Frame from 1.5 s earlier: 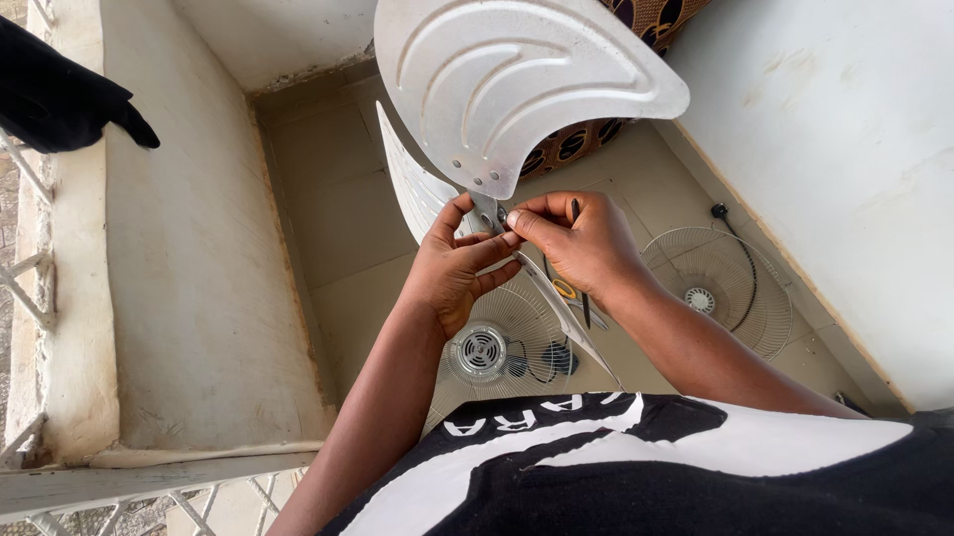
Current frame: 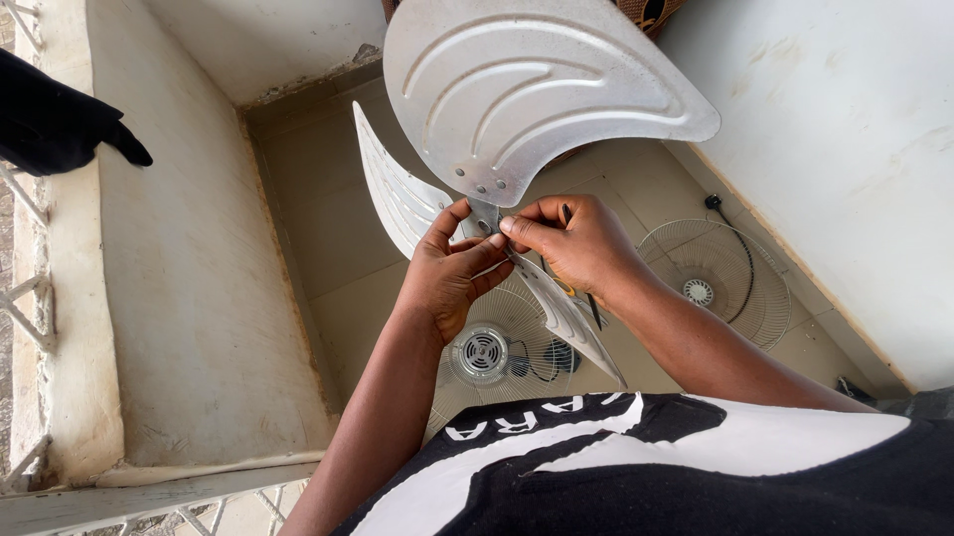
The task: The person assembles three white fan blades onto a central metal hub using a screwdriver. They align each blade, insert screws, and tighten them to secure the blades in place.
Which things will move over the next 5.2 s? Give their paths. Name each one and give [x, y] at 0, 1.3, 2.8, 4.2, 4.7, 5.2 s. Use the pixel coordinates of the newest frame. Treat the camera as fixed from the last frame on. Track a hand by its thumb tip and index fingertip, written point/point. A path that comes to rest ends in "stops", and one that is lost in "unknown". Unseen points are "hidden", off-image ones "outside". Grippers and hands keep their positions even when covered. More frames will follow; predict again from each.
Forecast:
three-blade metal fan propeller: [486, 219] [477, 217] [455, 203] [457, 192] [467, 189] [467, 184]
black screwdriver: [583, 271] [620, 270] [535, 236] [518, 241] [546, 250] [523, 235]
small metal screw: [501, 223] [493, 217] [467, 213] hidden hidden hidden
left hand: [498, 237]/[473, 205] [489, 236]/[467, 205] [465, 227]/[447, 186] [450, 181]/[468, 179] [459, 183]/[474, 184] [462, 180]/[475, 185]
right hand: [508, 226]/[510, 234] [566, 186]/[583, 200] [529, 258]/[518, 222] [512, 245]/[496, 217] [525, 217]/[514, 229] [513, 236]/[500, 230]

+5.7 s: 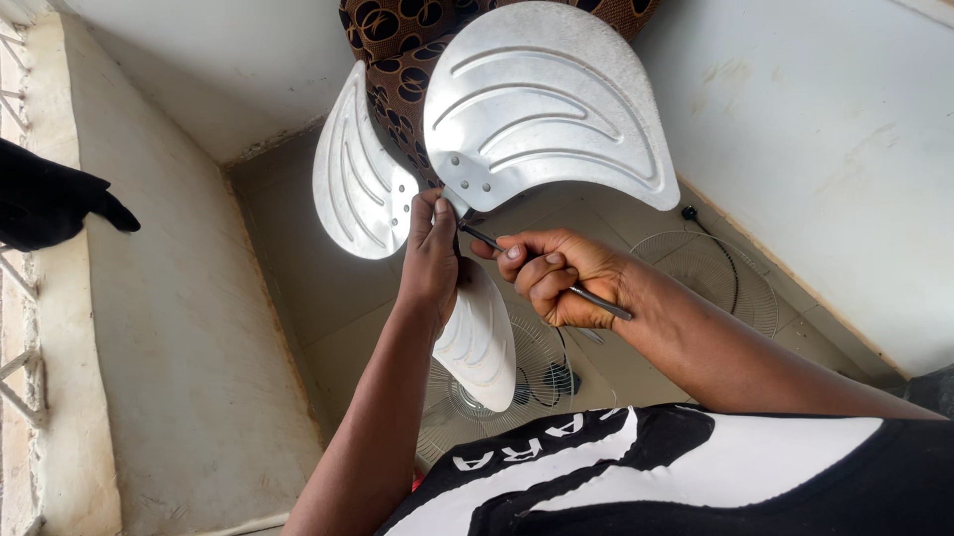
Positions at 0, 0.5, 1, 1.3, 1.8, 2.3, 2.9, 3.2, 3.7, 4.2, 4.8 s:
three-blade metal fan propeller: [450, 207] [438, 213] [428, 233] [432, 218] [426, 220] [415, 212] [429, 205] [436, 200] [452, 194] [455, 190] [462, 189]
black screwdriver: [540, 270] [538, 281] [516, 267] [498, 255] [494, 202] [517, 235] [514, 243] [519, 244] [521, 251] [524, 247] [546, 254]
small metal screw: hidden hidden hidden hidden hidden hidden [445, 218] [453, 215] [465, 210] stops
left hand: [442, 201]/[460, 200] [431, 207]/[444, 205] [356, 229]/[420, 201] [374, 215]/[429, 172] [396, 209]/[415, 191] [408, 202]/[413, 192] [432, 203]/[431, 195] [440, 198]/[438, 189] [446, 185]/[457, 183] [450, 178]/[459, 177] [459, 182]/[466, 183]
right hand: [505, 237]/[481, 248] [506, 268]/[488, 255] [490, 237]/[467, 238] [496, 222]/[460, 226] [495, 231]/[509, 244] [518, 247]/[501, 212] [518, 248]/[501, 229] [517, 248]/[496, 220] [515, 248]/[496, 227] [506, 259]/[502, 234] [523, 230]/[493, 244]

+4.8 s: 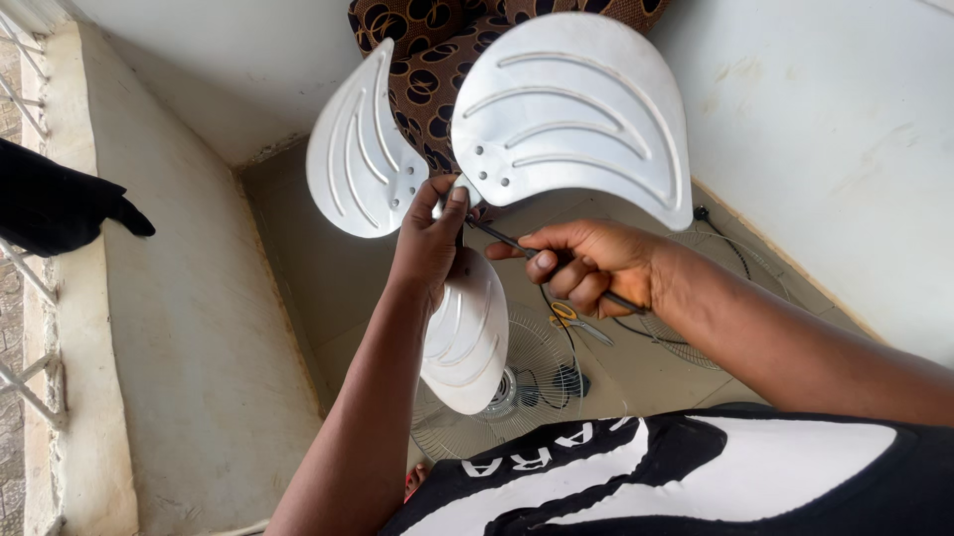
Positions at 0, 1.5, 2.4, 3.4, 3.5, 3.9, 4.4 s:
three-blade metal fan propeller: [465, 198] [319, 312] [266, 349] [398, 298] [393, 280] [362, 271] [414, 255]
black screwdriver: [549, 262] [522, 299] [422, 305] [465, 209] [471, 199] [482, 221] [500, 245]
small metal screw: [471, 219] hidden hidden hidden hidden hidden [458, 241]
left hand: [461, 191]/[469, 192] [349, 303]/[324, 301] [293, 360]/[263, 322] [428, 317]/[389, 279] [424, 301]/[383, 265] [392, 287]/[357, 251] [394, 243]/[423, 238]
right hand: [525, 238]/[496, 252] [491, 288]/[487, 290] [389, 296]/[387, 295] [477, 212]/[453, 195] [483, 209]/[467, 198] [455, 225]/[456, 225] [477, 248]/[469, 244]

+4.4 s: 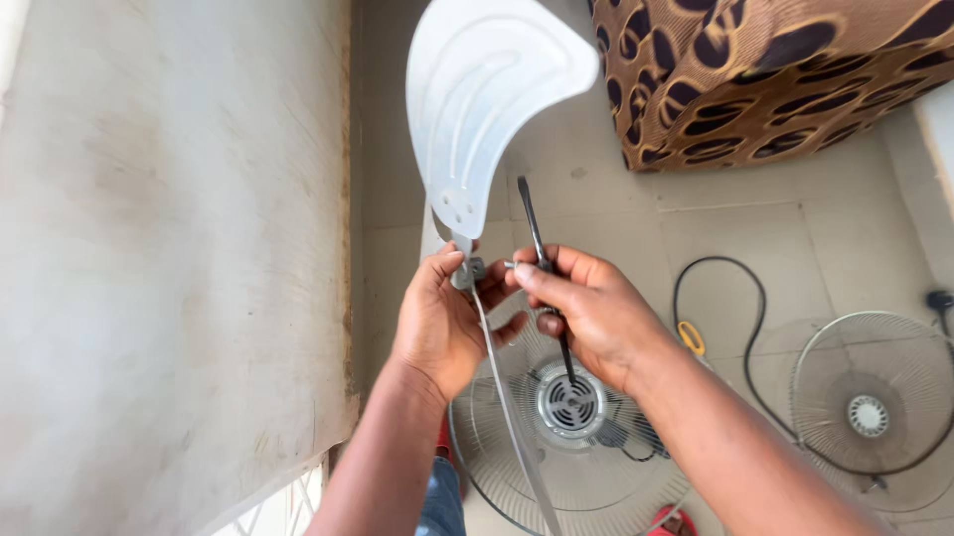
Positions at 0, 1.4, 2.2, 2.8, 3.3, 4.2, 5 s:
three-blade metal fan propeller: [468, 271] [570, 200] [568, 196] [570, 207] stops
black screwdriver: [547, 275] [622, 246] [635, 265] [626, 271] stops
small metal screw: [510, 265] [580, 213] [578, 211] [578, 217] [579, 220] hidden hidden
left hand: [454, 257]/[478, 256] [564, 189]/[578, 176] [566, 193]/[576, 175] [561, 187]/[573, 170] stops
right hand: [527, 275]/[519, 270] [594, 214]/[582, 217] [590, 213]/[598, 236] [589, 218]/[592, 236] [589, 220]/[584, 237] [581, 211]/[579, 237] [584, 208]/[575, 240]

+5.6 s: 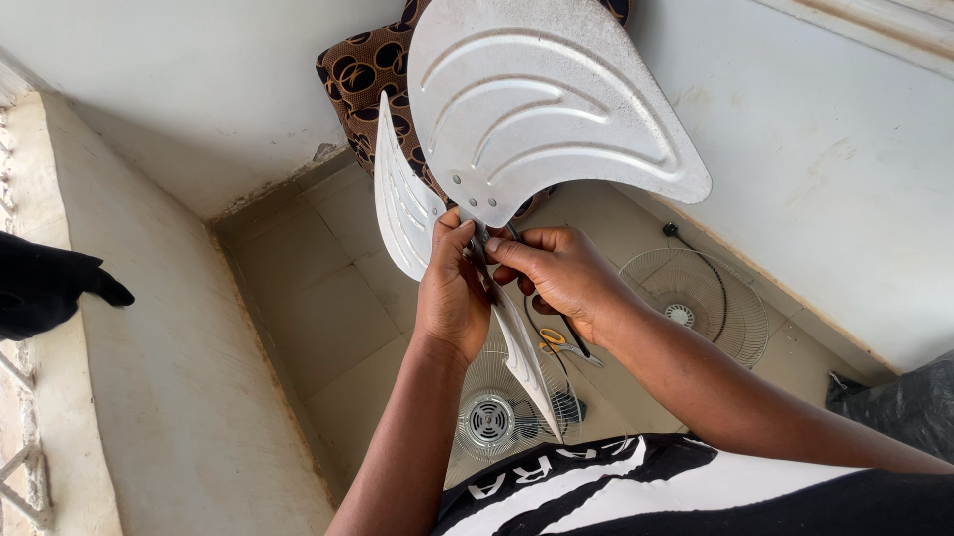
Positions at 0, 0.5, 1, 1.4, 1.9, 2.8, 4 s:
black screwdriver: [547, 292] [544, 293] [549, 288] [550, 287] [549, 290] [542, 274] [522, 247]
left hand: [465, 229]/[477, 207] [463, 226]/[473, 204] [467, 227]/[478, 207] [471, 227]/[481, 208] [470, 229]/[483, 211] [473, 228]/[481, 206] [473, 263]/[484, 266]
right hand: [490, 245]/[493, 272] [496, 248]/[495, 266] [496, 244]/[497, 264] [495, 246]/[497, 261] [495, 242]/[497, 265] [490, 247]/[495, 241] [493, 278]/[486, 238]

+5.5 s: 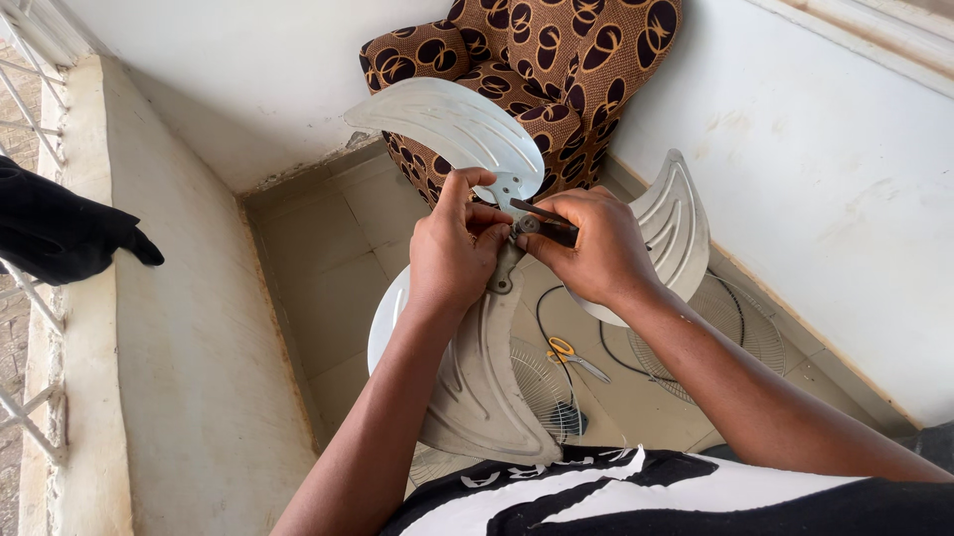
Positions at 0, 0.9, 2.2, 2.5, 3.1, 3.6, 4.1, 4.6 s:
black screwdriver: [563, 222] [559, 222] [562, 211] [563, 208] [564, 201] stops
left hand: [505, 228]/[486, 183] [504, 240]/[506, 222] [492, 248]/[498, 225] [492, 240]/[492, 222] stops
right hand: [524, 246]/[537, 217] [523, 242]/[535, 214] [528, 277]/[534, 230] [527, 278]/[533, 230] [527, 272]/[532, 221] stops

